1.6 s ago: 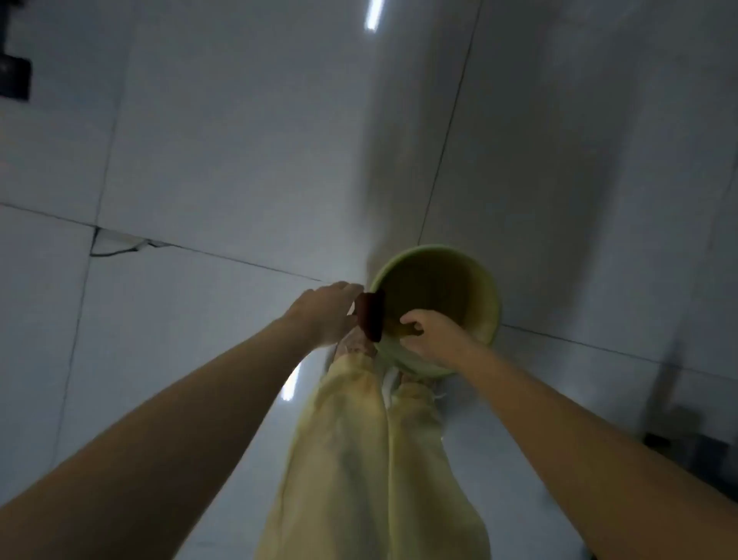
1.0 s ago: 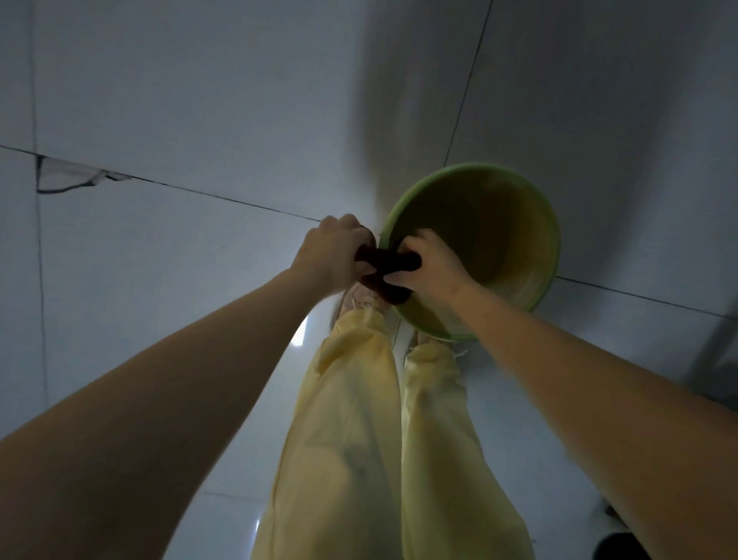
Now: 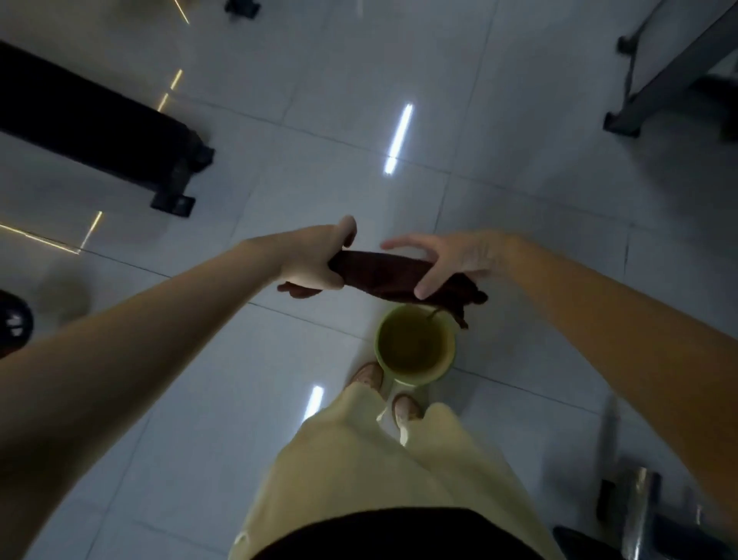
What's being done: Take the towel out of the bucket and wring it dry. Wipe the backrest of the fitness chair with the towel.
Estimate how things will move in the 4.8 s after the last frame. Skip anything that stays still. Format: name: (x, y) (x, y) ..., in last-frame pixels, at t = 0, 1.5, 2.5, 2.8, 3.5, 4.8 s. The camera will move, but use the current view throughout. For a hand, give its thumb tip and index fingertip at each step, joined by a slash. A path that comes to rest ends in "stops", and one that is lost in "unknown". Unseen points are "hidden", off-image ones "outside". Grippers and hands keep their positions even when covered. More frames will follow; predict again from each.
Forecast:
right hand: (415, 302)/(377, 252) outside unknown

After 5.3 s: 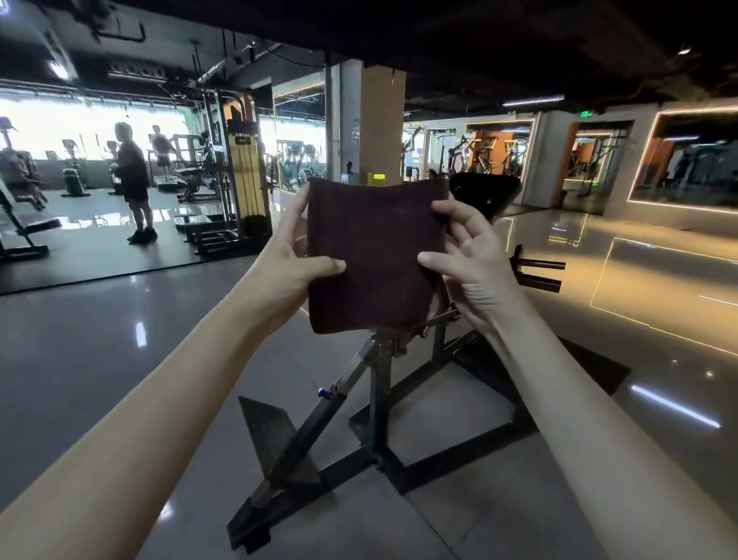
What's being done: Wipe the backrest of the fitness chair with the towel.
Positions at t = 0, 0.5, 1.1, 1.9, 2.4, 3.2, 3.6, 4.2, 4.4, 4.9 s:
dark brown towel: (376, 255) (369, 233) (394, 229) (479, 204) (488, 203) (483, 204) (474, 218) (499, 190) (484, 201) (482, 205)
left hand: (340, 268)/(320, 182) (347, 238)/(339, 199) (379, 220)/(379, 227) (468, 196)/(472, 188) (481, 192)/(482, 184) (467, 210)/(469, 197) (466, 209)/(469, 198) (464, 206)/(469, 196) stops
right hand: (417, 259)/(433, 209) (399, 241)/(392, 217) (414, 211)/(410, 211) (489, 204)/(494, 202) (476, 204)/(482, 194) (474, 205)/(484, 192) (465, 216)/(473, 208) (489, 185)/(500, 175) (475, 197)/(484, 187) (474, 201)/(482, 190)

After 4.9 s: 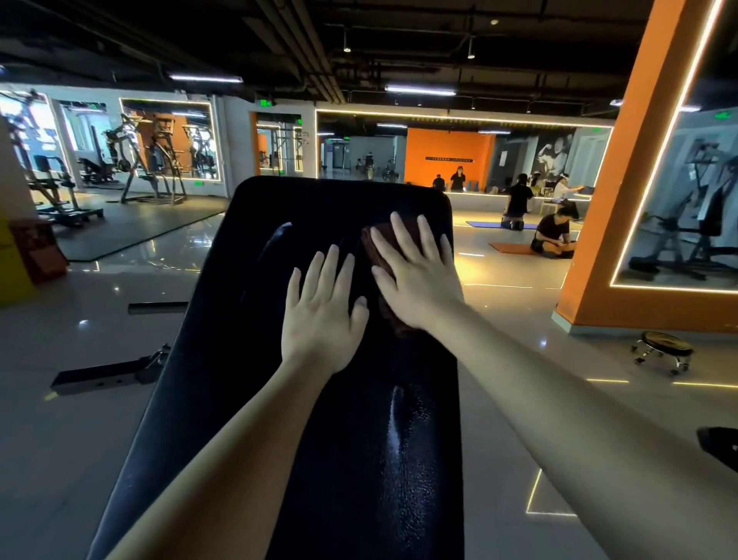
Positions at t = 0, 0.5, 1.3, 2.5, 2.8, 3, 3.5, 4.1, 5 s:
dark brown towel: (400, 272) (384, 245) (398, 221) (403, 250) (389, 224) (387, 296) (405, 210) (407, 268) (408, 288)
left hand: (360, 295)/(346, 250) (356, 292)/(331, 245) (349, 295)/(331, 245) (341, 295)/(316, 245) (343, 295)/(318, 245) (339, 298)/(321, 246) (346, 300)/(330, 246) (346, 307)/(339, 258) (346, 314)/(334, 270)
right hand: (376, 265)/(377, 226) (360, 235)/(371, 198) (375, 212)/(390, 180) (389, 238)/(378, 206) (364, 214)/(372, 182) (370, 307)/(351, 269) (374, 199)/(383, 170) (389, 254)/(388, 219) (389, 274)/(385, 239)

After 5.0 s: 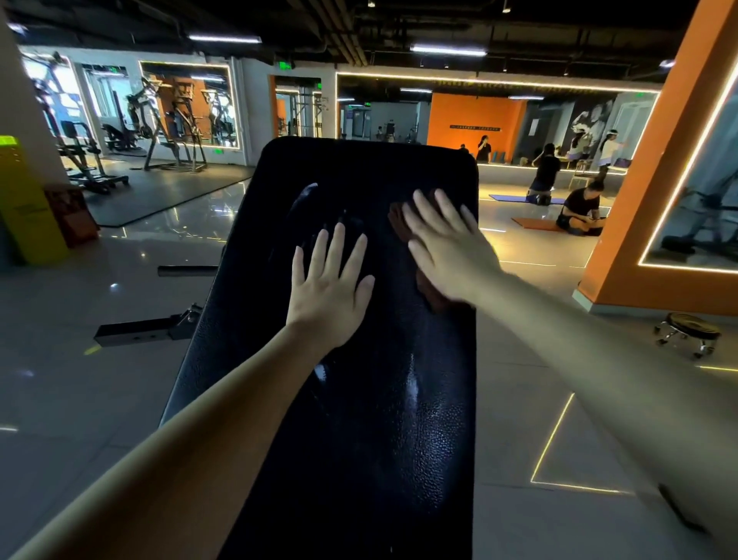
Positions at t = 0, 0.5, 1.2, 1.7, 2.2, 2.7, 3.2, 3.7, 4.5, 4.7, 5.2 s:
dark brown towel: (430, 251) (418, 358) (411, 333) (424, 279) (411, 488) (415, 312) (416, 406) (380, 483) (375, 529) outside (377, 507)
left hand: (369, 273)/(358, 231) (364, 282)/(355, 239) (362, 329)/(347, 276) (346, 363)/(337, 319) (352, 402)/(339, 345) (344, 400)/(328, 340) (324, 431)/(312, 366) (311, 457)/(299, 392) (297, 498)/(291, 428) (283, 512)/(283, 441) (279, 532)/(276, 460)
right hand: (412, 236)/(410, 201) (395, 345)/(394, 306) (387, 320)/(394, 281) (405, 264)/(413, 225) (381, 479)/(380, 417) (391, 301)/(405, 259) (394, 406)/(376, 358) (345, 478)/(353, 412) (339, 526)/(341, 449) outside/(334, 523) (344, 504)/(358, 434)

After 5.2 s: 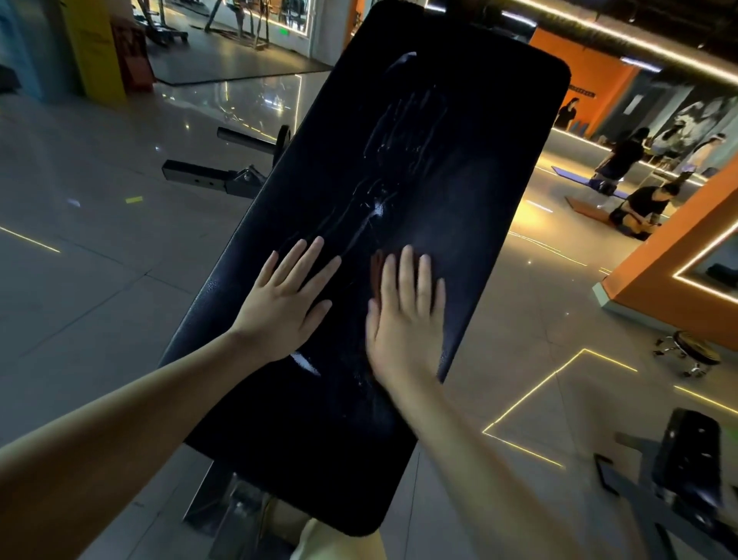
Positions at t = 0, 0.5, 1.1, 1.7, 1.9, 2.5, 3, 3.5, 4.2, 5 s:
dark brown towel: (398, 309) (431, 279) (334, 442) (303, 442) (330, 414) (299, 455) (315, 434) (329, 390) (329, 339) (332, 316)
left hand: (326, 301)/(331, 261) (322, 307)/(327, 267) (304, 315)/(314, 273) (270, 321)/(280, 283) (269, 323)/(279, 285) (267, 329)/(241, 279) (267, 326)/(237, 277) (264, 334)/(239, 282) (259, 332)/(238, 283) (253, 340)/(235, 293)
right hand: (377, 298)/(398, 260) (416, 266)/(418, 227) (328, 447)/(312, 401) (282, 445)/(282, 391) (322, 403)/(305, 366) (278, 459)/(269, 409) (292, 425)/(286, 382) (303, 387)/(303, 342) (311, 344)/(318, 302) (321, 316)/(336, 273)

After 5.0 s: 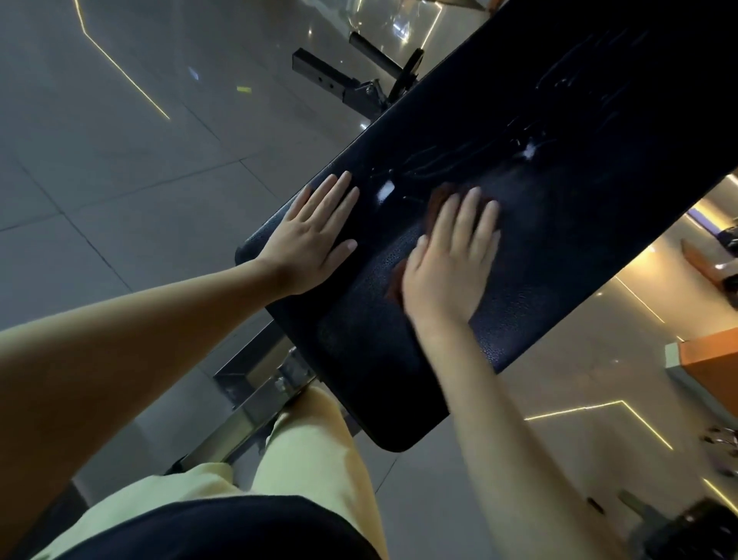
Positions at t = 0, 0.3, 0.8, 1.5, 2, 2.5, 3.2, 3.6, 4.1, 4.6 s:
dark brown towel: (436, 246) (338, 379) (517, 195) (631, 122) (518, 211) (614, 66) outside outside (678, 134) (549, 136)
left hand: (355, 239)/(351, 188) (346, 241)/(345, 195) (413, 213)/(410, 154) (522, 115)/(526, 75) (547, 71)/(565, 32) (543, 67)/(560, 19) (539, 68)/(555, 21) (540, 69)/(554, 21) (536, 68)/(546, 18) (525, 77)/(537, 34)
right hand: (428, 242)/(457, 205) (327, 380)/(321, 332) (505, 188)/(540, 149) (631, 99)/(649, 63) (515, 204)/(515, 168) (616, 38)/(658, 4) outside outside (692, 107)/(734, 68) (549, 126)/(569, 77)

